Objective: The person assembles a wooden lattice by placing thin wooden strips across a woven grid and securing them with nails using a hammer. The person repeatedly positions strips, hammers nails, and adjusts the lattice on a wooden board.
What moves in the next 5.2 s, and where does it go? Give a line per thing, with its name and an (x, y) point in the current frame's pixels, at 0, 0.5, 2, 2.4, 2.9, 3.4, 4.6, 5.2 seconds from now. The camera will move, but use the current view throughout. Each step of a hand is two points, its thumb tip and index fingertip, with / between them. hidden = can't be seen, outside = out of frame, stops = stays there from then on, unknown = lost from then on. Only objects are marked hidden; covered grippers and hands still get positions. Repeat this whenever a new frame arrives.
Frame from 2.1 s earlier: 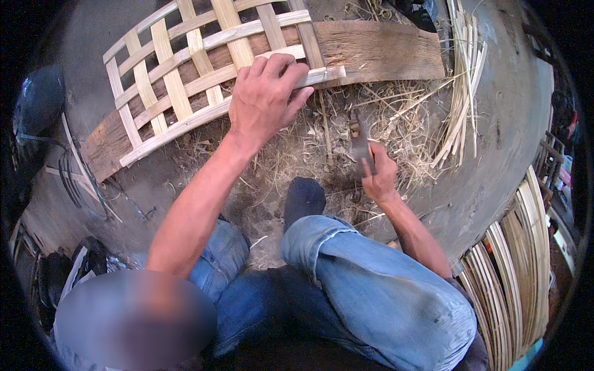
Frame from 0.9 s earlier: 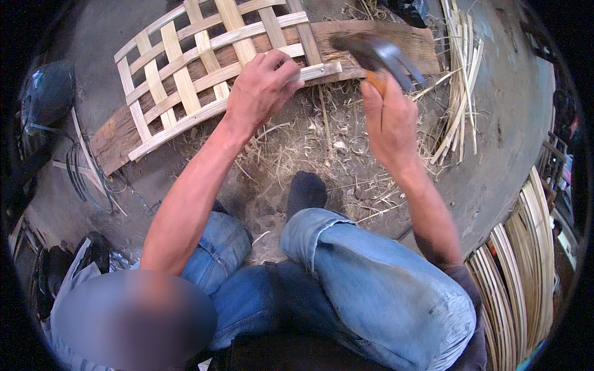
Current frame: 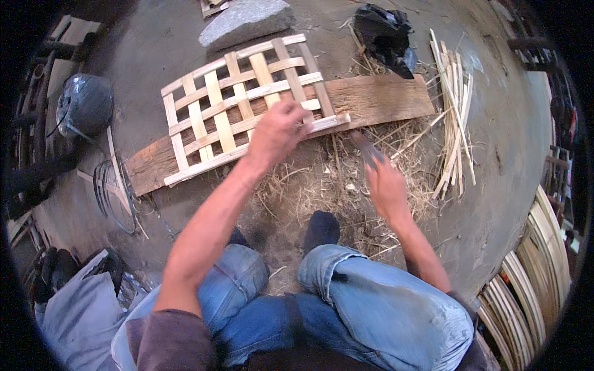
woven bamboo lattice panel: (245, 104) (275, 140) stops
claw hammer with orange and green handle: (375, 161) (375, 195) (375, 195) (385, 200) (411, 164) (399, 123) (396, 127) (385, 126)
left hand: (305, 121)/(301, 109) (146, 111)/(151, 110) (163, 168)/(171, 161) (200, 120)/(206, 112) (306, 98)/(307, 90) (342, 134)/(344, 101) (317, 103)/(323, 87) (304, 85)/(304, 80)
right hand: (367, 167)/(374, 163) (368, 117)/(372, 108) (381, 196)/(385, 182) (384, 213)/(389, 203) (405, 170)/(402, 163) (392, 127)/(391, 127) (390, 131)/(387, 138) (379, 127)/(373, 131)

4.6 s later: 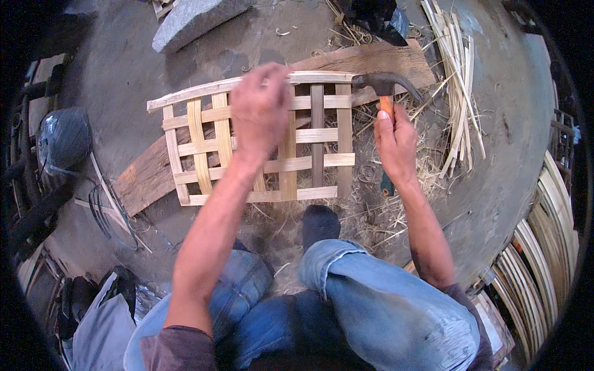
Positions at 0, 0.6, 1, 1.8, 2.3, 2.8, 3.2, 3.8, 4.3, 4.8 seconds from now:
claw hammer with orange and green handle: (386, 108) (373, 108) (366, 110) (388, 119) (390, 91) (378, 89) (376, 91) (368, 89) (381, 82) (384, 115)
left hand: (289, 90)/(292, 71) (272, 73)/(270, 67) (274, 73)/(271, 68) (314, 118)/(320, 90) (316, 120)/(317, 82) (315, 123)/(317, 84) (314, 123)/(317, 83) (312, 121)/(316, 84) (310, 120)/(315, 82) (313, 116)/(313, 82)
right hand: (380, 110)/(378, 118) (367, 108)/(361, 112) (361, 111)/(356, 116) (381, 122)/(379, 123) (381, 96)/(384, 94) (378, 100)/(383, 92) (370, 97)/(376, 93) (370, 96)/(374, 92) (371, 94)/(378, 92) (364, 113)/(373, 114)

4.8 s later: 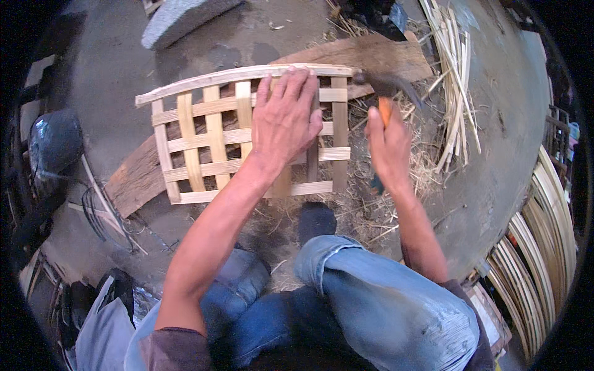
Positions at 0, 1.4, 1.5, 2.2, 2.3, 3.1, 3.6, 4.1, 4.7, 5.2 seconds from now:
woven bamboo lattice panel: (249, 134) (278, 132) (278, 134) (277, 132) (279, 131) (278, 132) (282, 130) (279, 132) (280, 130) (285, 130)
claw hammer with orange and green handle: (384, 109) (345, 70) (346, 70) (368, 66) (346, 73) (334, 74) (349, 56) (342, 65) (349, 58) (411, 131)
left hand: (311, 110)/(311, 75) (293, 97)/(291, 71) (294, 99)/(292, 73) (288, 110)/(293, 73) (290, 116)/(296, 76) (288, 112)/(292, 74) (291, 116)/(295, 75) (292, 115)/(295, 75) (292, 115)/(295, 75) (248, 97)/(243, 62)
right hand: (364, 107)/(373, 108) (339, 80)/(350, 79) (339, 81)/(351, 80) (352, 67)/(353, 71) (342, 75)/(344, 81) (329, 81)/(339, 83) (339, 73)/(348, 72) (334, 75)/(348, 71) (339, 67)/(352, 67) (391, 124)/(397, 123)

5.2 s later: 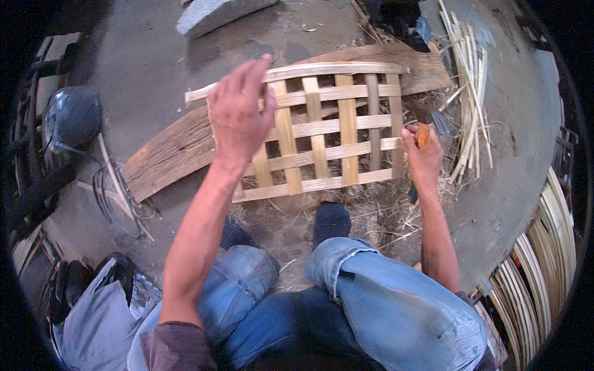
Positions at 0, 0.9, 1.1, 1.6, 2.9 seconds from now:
woven bamboo lattice panel: (306, 128) (323, 129) (323, 129) (320, 128) (317, 130)
claw hammer with orange and green handle: (423, 138) (328, 74) (321, 76) (323, 80) (317, 66)
left hand: (273, 94)/(271, 60) (265, 94)/(267, 82) (266, 100)/(272, 85) (267, 114)/(273, 86) (273, 122)/(273, 87)
right hand: (405, 131)/(411, 131) (322, 87)/(332, 83) (319, 85)/(331, 83) (320, 91)/(333, 89) (316, 77)/(330, 71)

